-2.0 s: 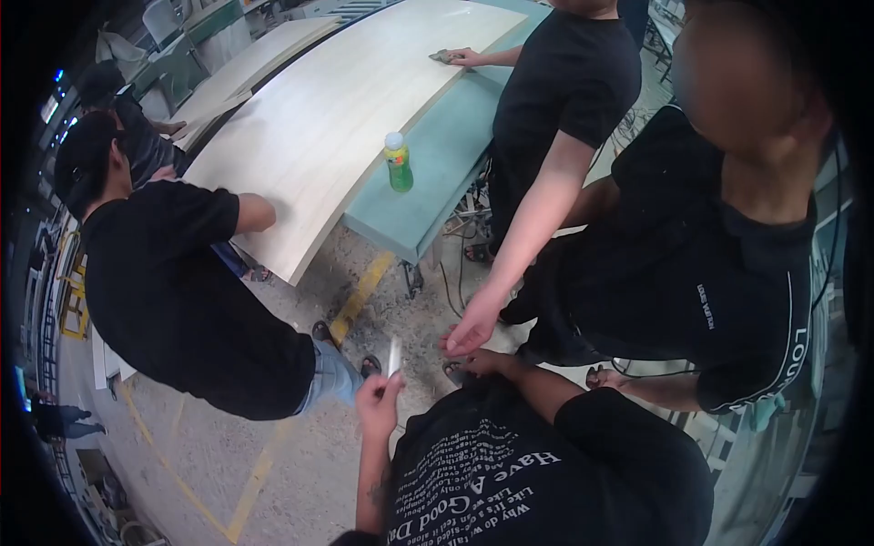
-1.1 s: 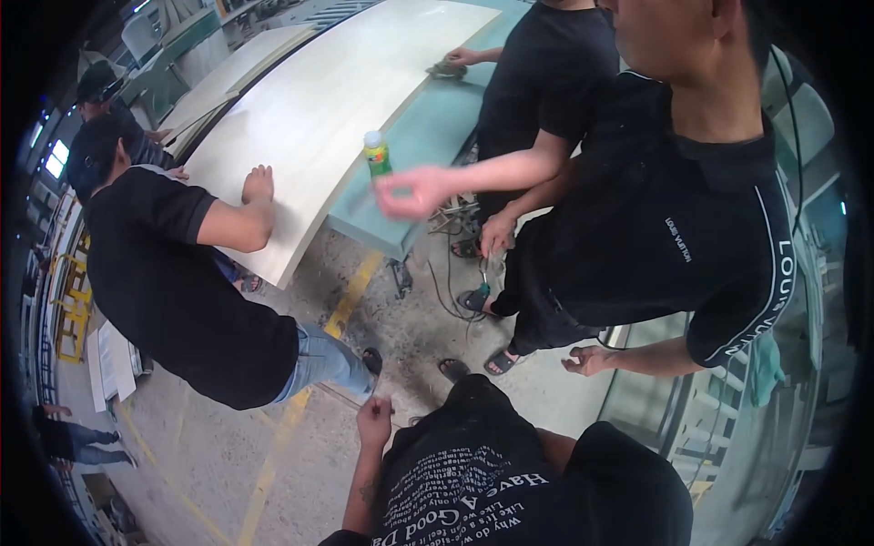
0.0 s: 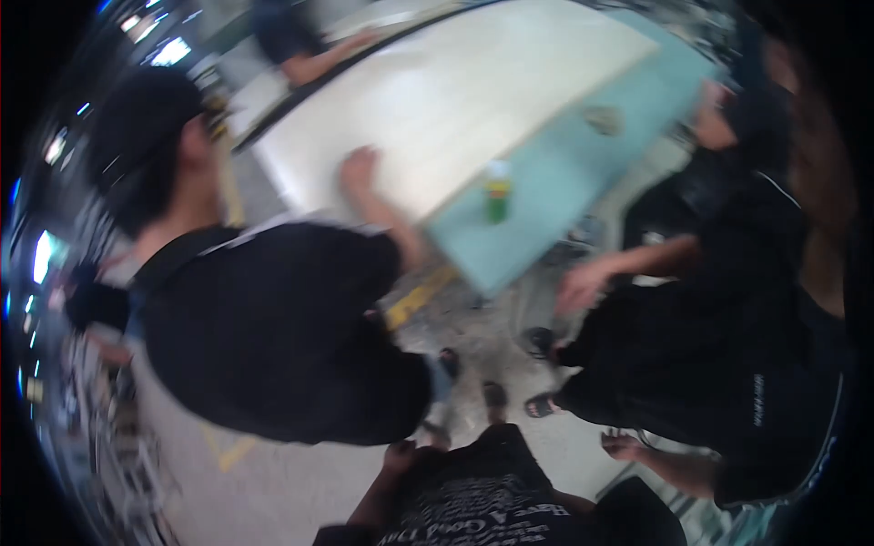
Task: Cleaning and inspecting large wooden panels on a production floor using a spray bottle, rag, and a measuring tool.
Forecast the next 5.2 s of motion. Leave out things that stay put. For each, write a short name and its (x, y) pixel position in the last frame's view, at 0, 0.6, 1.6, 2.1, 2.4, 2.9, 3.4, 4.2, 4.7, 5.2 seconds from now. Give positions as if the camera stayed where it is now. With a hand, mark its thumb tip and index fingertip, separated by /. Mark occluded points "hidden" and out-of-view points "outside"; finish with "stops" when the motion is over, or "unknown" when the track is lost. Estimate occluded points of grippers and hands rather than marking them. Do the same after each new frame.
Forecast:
large pale wooden panel: (457, 102) (457, 102) (457, 102) (457, 102) (457, 102) (457, 102) (457, 102) (450, 162) (478, 143) (468, 139)
left hand: (414, 444)/(412, 445) (351, 476)/(357, 478) (256, 396)/(262, 400) (250, 332)/(254, 337) (238, 263)/(241, 266) (286, 197)/(293, 178) (312, 169)/(324, 150) (324, 143)/(346, 117) (343, 133)/(345, 115) (346, 137)/(341, 118)
right hand: (593, 449)/(588, 458) (625, 478)/(629, 485) (371, 416)/(382, 425) (323, 375)/(334, 385) (330, 363)/(334, 371) (360, 261)/(383, 280) (352, 232)/(365, 252) (348, 224)/(356, 240) (341, 211)/(353, 224) (336, 206)/(350, 223)

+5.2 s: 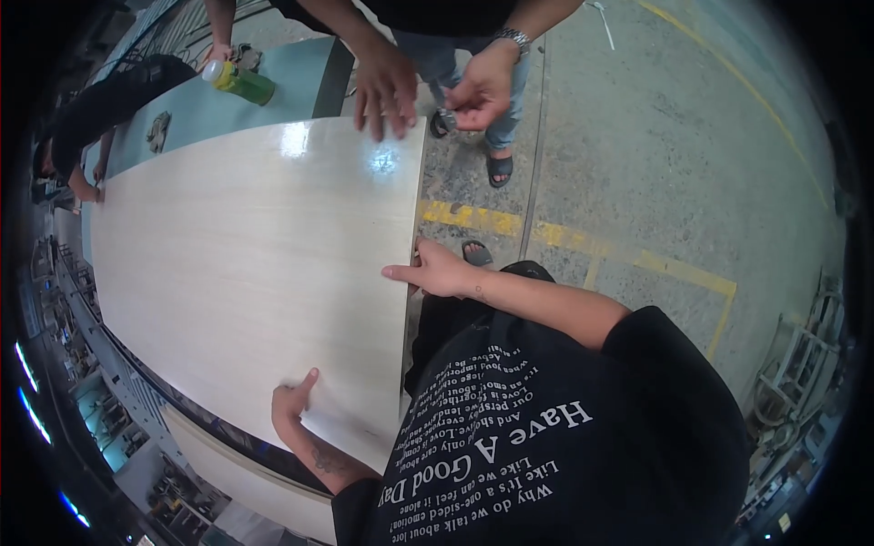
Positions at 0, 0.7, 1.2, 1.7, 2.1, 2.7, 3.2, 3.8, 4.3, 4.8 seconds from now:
large pale wooden panel: (253, 266) (246, 273) (238, 279) (239, 278) (240, 276) (242, 273) (248, 273) (255, 272) (258, 270) (253, 277)

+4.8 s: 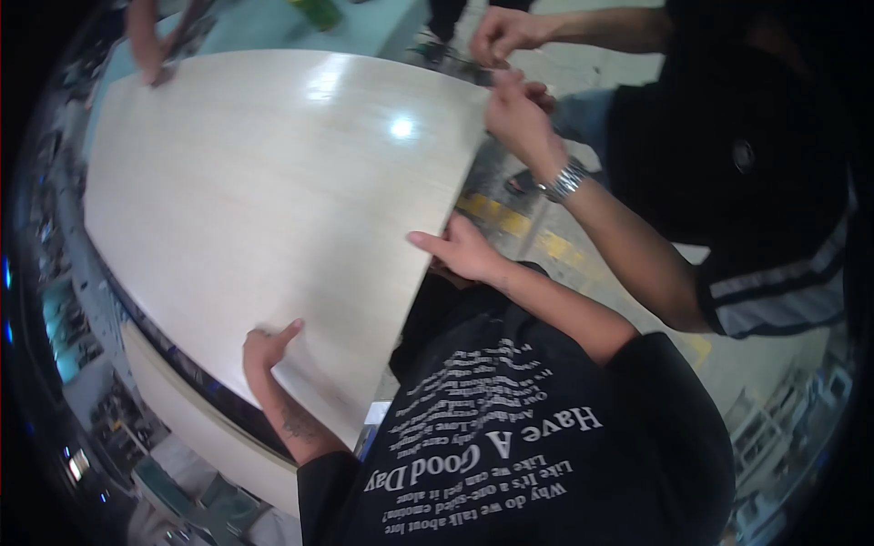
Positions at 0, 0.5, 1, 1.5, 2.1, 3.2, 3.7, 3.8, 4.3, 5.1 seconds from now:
large pale wooden panel: (266, 202) (244, 204) (248, 204) (252, 205) (256, 206) (308, 288) (315, 286) (307, 278) (292, 254) (248, 191)
left hand: (302, 321)/(277, 339) (314, 319)/(273, 336) (315, 322)/(274, 337) (312, 321)/(287, 339) (306, 319)/(283, 333) (368, 413)/(309, 399) (370, 432)/(346, 417) (355, 428)/(336, 417) (286, 407)/(300, 391) (290, 390)/(302, 372)
right hand: (413, 234)/(419, 227) (429, 231)/(443, 238) (426, 230)/(441, 235) (431, 234)/(438, 227) (424, 234)/(431, 222) (470, 194)/(473, 204) (463, 222)/(467, 228) (460, 220)/(464, 217) (451, 247)/(457, 227) (474, 167)/(480, 160)

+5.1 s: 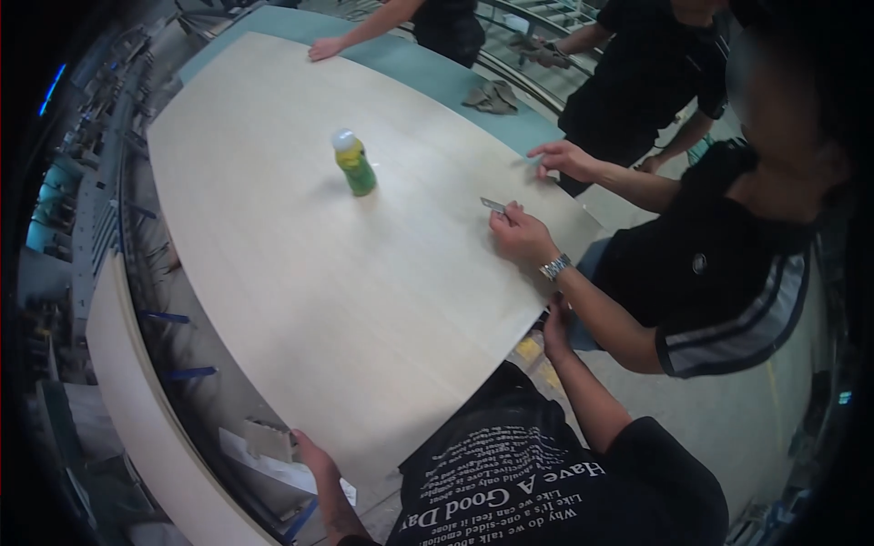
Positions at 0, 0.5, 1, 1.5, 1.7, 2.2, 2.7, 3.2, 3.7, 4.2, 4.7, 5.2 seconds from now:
large pale wooden panel: (348, 225) (335, 232) (333, 236) (340, 231) (331, 236) (325, 239) (334, 237) (337, 239) (364, 252) (367, 253) (367, 261) (373, 264)
right hand: (550, 294)/(548, 290) (546, 296)/(542, 288) (548, 286)/(543, 279) (528, 293)/(545, 275) (529, 288)/(542, 272) (545, 276)/(552, 264) (563, 267)/(553, 264) (549, 270)/(557, 264) (562, 264)/(555, 271) stops

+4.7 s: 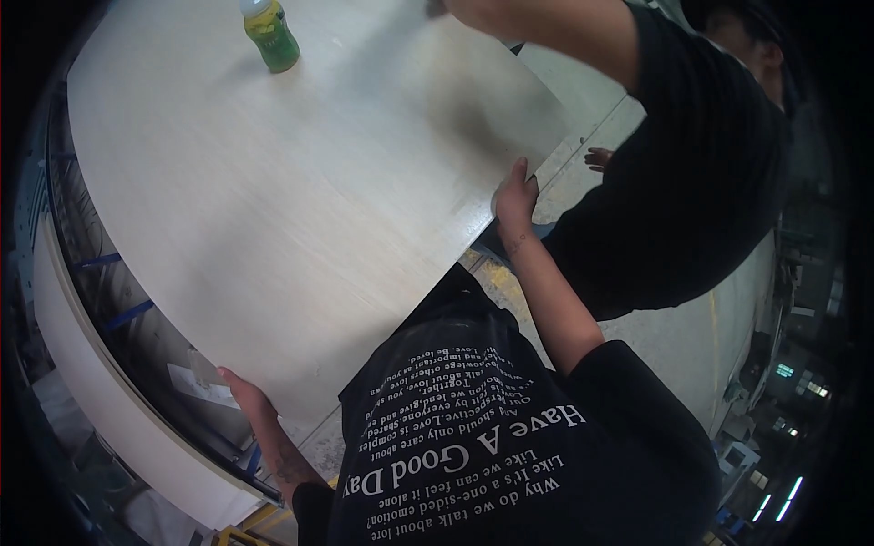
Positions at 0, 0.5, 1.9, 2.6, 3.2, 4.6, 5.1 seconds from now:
large pale wooden panel: (294, 150) (295, 151) (260, 123) (266, 125) stops
right hand: (523, 158)/(513, 167) (519, 158)/(511, 165) (472, 197)/(487, 181) (494, 198)/(500, 188) (504, 187)/(502, 180) (294, 127)/(320, 154) outside

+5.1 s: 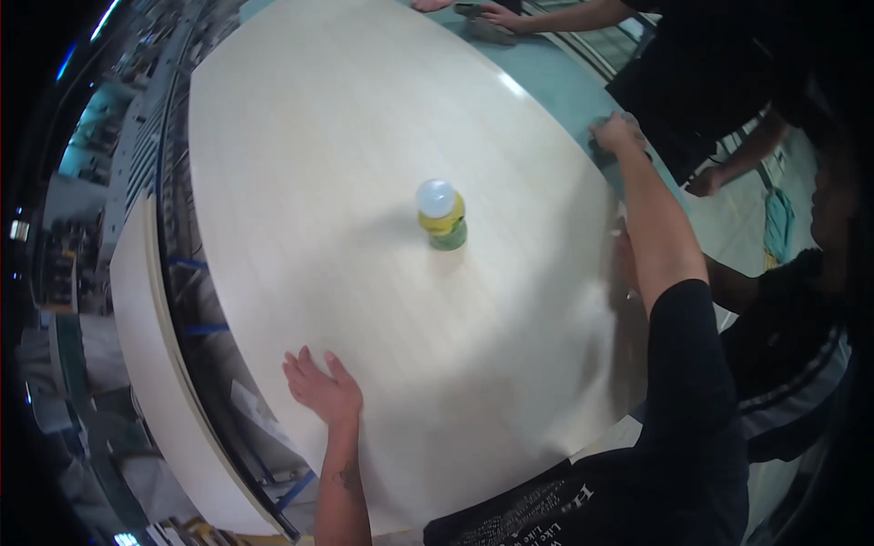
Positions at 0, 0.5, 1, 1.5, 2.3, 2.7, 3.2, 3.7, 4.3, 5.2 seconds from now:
green and yellow plastic bottle: (441, 214) (441, 214) (399, 200) (496, 480) (519, 509) (489, 478) (410, 404) (417, 413) stops
crumpled grey-green rag: (605, 141) (532, 191) (509, 427) (543, 428) (538, 443) (550, 422) (608, 355) (621, 359) (632, 348) (651, 330)
left hand: (330, 356)/(302, 350) (319, 350)/(285, 345) (444, 202)/(376, 144) (470, 491)/(476, 455) (495, 512)/(493, 475) (477, 469)/(481, 438) (401, 393)/(377, 354) (360, 416)/(346, 386) (352, 411)/(336, 383) (334, 404)/(305, 382)
right hand: (594, 124)/(613, 117) (567, 149)/(554, 132) (569, 447)/(537, 425) (595, 442)/(572, 418) (581, 439)/(554, 426) (545, 460)/(566, 442) (593, 388)/(604, 392) (626, 380)/(623, 379) (633, 367)/(632, 370) (658, 342)/(657, 350)

